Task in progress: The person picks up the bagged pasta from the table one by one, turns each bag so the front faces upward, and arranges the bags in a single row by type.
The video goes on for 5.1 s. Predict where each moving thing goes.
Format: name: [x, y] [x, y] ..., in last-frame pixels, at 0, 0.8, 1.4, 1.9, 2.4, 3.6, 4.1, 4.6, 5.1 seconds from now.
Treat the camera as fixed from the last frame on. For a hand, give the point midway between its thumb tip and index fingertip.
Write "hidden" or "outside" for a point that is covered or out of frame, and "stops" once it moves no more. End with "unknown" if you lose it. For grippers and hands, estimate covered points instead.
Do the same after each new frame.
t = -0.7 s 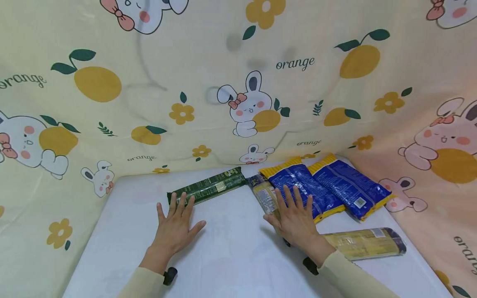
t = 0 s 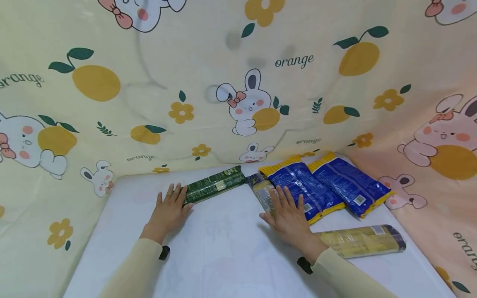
green Olivoila spaghetti bag: [208, 186] [211, 201] [232, 226] [231, 228] [232, 228] [234, 222] [234, 221] [243, 205] [239, 208]
left hand: [193, 196] [203, 224] [243, 263] [222, 210] [234, 183] [236, 177] [238, 175] [240, 162] [232, 163]
right hand: [270, 201] [239, 200] [235, 216] [242, 244] [250, 255] [254, 247] [250, 244] [259, 231] [252, 233]

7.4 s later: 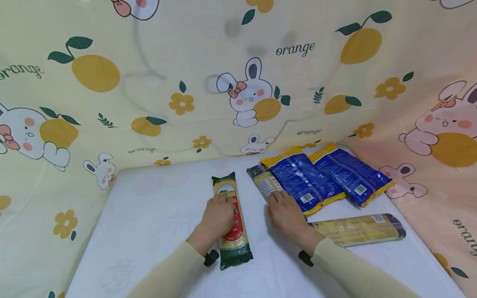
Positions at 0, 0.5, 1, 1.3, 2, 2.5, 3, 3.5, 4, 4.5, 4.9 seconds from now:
green Olivoila spaghetti bag: [230, 220] [229, 218] [188, 211] [149, 213] [127, 215] [127, 215] [126, 219] stops
yellow-labelled spaghetti bag with dark ends: [276, 197] [276, 197] [276, 197] [276, 197] [276, 197] [272, 199] [256, 210] [244, 223] stops
left hand: [235, 205] [248, 221] [202, 214] [162, 217] [139, 219] [144, 219] [177, 205] [233, 191] [249, 183] [247, 184] [244, 181]

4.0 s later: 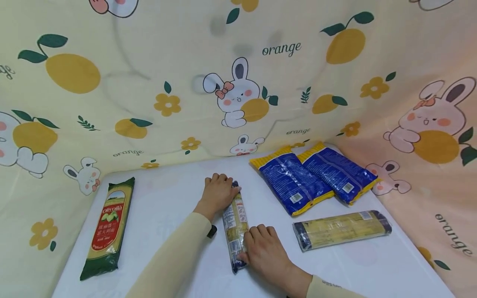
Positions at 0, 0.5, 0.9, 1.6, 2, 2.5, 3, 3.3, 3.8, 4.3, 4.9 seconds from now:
yellow-labelled spaghetti bag with dark ends: [236, 226] [237, 226] [235, 222] [234, 199] [233, 199] [241, 187] [241, 188] [239, 192] [235, 197] [231, 207] [231, 209]
left hand: [240, 184] [237, 185] [234, 182] [232, 161] [234, 162] [240, 153] [240, 152] [235, 153] [229, 161] [226, 168] [228, 169]
right hand: [248, 249] [248, 249] [249, 248] [250, 229] [250, 231] [256, 218] [253, 220] [253, 217] [247, 223] [247, 234] [247, 238]

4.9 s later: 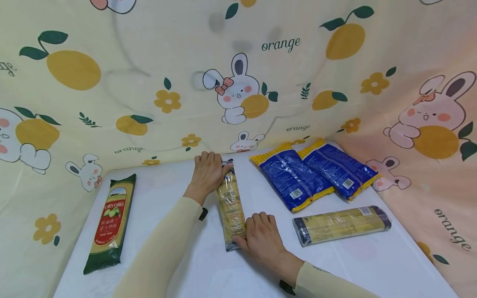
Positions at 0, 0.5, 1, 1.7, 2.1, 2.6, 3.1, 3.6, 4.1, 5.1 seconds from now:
yellow-labelled spaghetti bag with dark ends: [231, 205] [232, 208] [231, 208] [229, 208] [226, 208] [206, 211] [170, 215] [148, 213] stops
clear La Sicilia spaghetti bag: [342, 225] [342, 225] [342, 225] [341, 225] [328, 231] [309, 235] [297, 236] [296, 235] [297, 234] [291, 235]
left hand: [229, 166] [233, 168] [246, 197] [246, 206] [241, 206] [220, 210] [183, 212] [163, 212] [160, 210] [280, 256]
right hand: [247, 233] [247, 230] [295, 216] [318, 223] [304, 231] [283, 237] [269, 236] [267, 235] [268, 235] [320, 213]

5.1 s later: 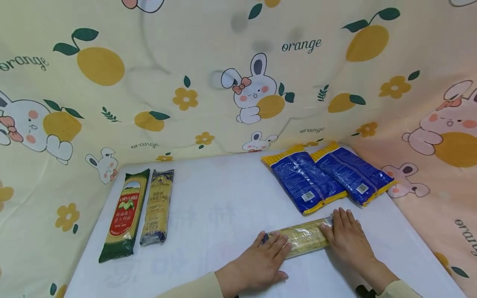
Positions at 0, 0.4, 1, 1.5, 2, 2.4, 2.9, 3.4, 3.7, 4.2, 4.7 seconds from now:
clear La Sicilia spaghetti bag: [303, 238] [289, 237] [243, 224] [240, 216] [244, 206] [246, 208] [246, 209] [247, 205] [249, 203] stops
left hand: [291, 257] [272, 248] [230, 205] [234, 196] [244, 182] [245, 170] [246, 171] [247, 166] [249, 160] [249, 156] [252, 154]
right hand: [333, 217] [319, 232] [269, 246] [258, 238] [252, 229] [255, 230] [260, 234] [259, 235] [265, 228] stops

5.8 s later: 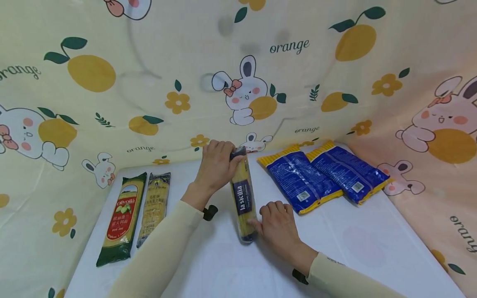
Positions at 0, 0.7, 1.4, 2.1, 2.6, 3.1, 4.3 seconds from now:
clear La Sicilia spaghetti bag: [243, 195] [238, 199] [231, 204] [232, 207] [235, 211] [234, 210] [184, 206]
left hand: [242, 155] [237, 157] [229, 164] [232, 166] [237, 183] [255, 205] [199, 201]
right hand: [260, 218] [252, 220] [244, 223] [245, 223] [263, 207] [301, 172] [301, 175]

